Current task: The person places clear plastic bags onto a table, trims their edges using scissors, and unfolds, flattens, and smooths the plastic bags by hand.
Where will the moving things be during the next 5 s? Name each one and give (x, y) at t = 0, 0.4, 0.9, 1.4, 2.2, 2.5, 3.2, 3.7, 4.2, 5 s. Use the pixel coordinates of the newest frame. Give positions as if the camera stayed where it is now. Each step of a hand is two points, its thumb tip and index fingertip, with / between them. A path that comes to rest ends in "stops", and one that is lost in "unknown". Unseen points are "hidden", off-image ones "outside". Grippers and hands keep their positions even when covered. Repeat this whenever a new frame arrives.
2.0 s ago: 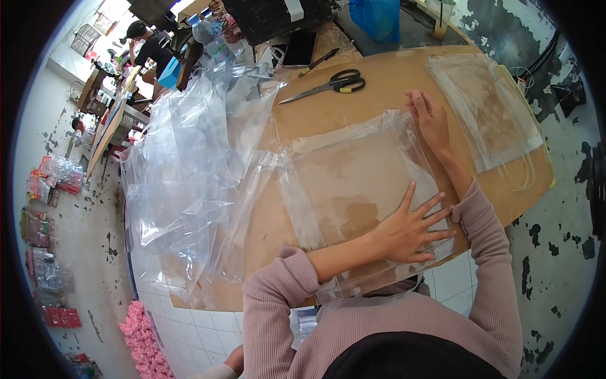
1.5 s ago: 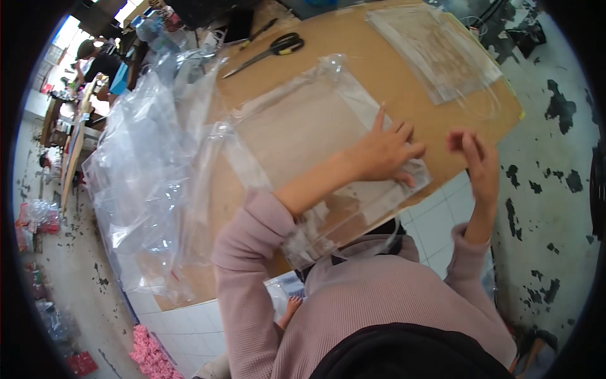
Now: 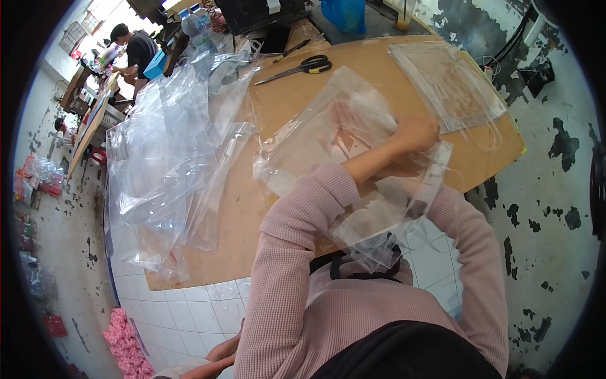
clear plastic bag with handles: (350, 159) (348, 157) (347, 161) (350, 167) (352, 179) (339, 186) (333, 185) (337, 189) (333, 186) (333, 193)
left hand: (432, 138)/(427, 133) (431, 141)/(427, 137) (434, 139)/(429, 137) (417, 134)/(420, 113) (328, 96)/(322, 82) (323, 94)/(321, 93) (300, 103)/(296, 97) (290, 139)/(283, 115) (298, 106)/(301, 95) (307, 106)/(309, 100)
right hand: (336, 149)/(338, 119) (302, 133)/(305, 107) (312, 138)/(314, 112) (315, 144)/(316, 118) (497, 179)/(491, 175) (351, 79)/(348, 83) (320, 98)/(323, 88) (310, 102)/(311, 102) (311, 95)/(314, 98) (308, 98)/(310, 105)

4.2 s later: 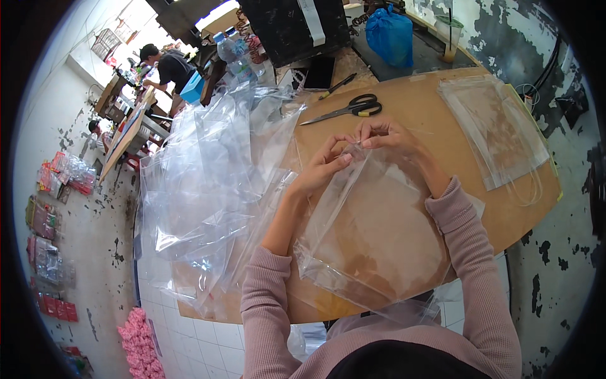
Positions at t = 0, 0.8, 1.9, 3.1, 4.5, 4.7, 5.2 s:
clear plastic bag with handles: (377, 229) (376, 233) (383, 232) (389, 230) (389, 233) (390, 233) (385, 230)
left hand: (351, 152)/(353, 139) (360, 154)/(362, 147) (353, 168)/(361, 164) (355, 162)/(356, 159) (356, 162)/(352, 155) (356, 159)/(351, 147) (342, 159)/(342, 147)
right hand: (366, 142)/(367, 145) (361, 143)/(362, 149) (370, 148)/(365, 154) (367, 123)/(366, 137) (355, 150)/(349, 152) (358, 151)/(354, 151) (363, 151)/(363, 146)

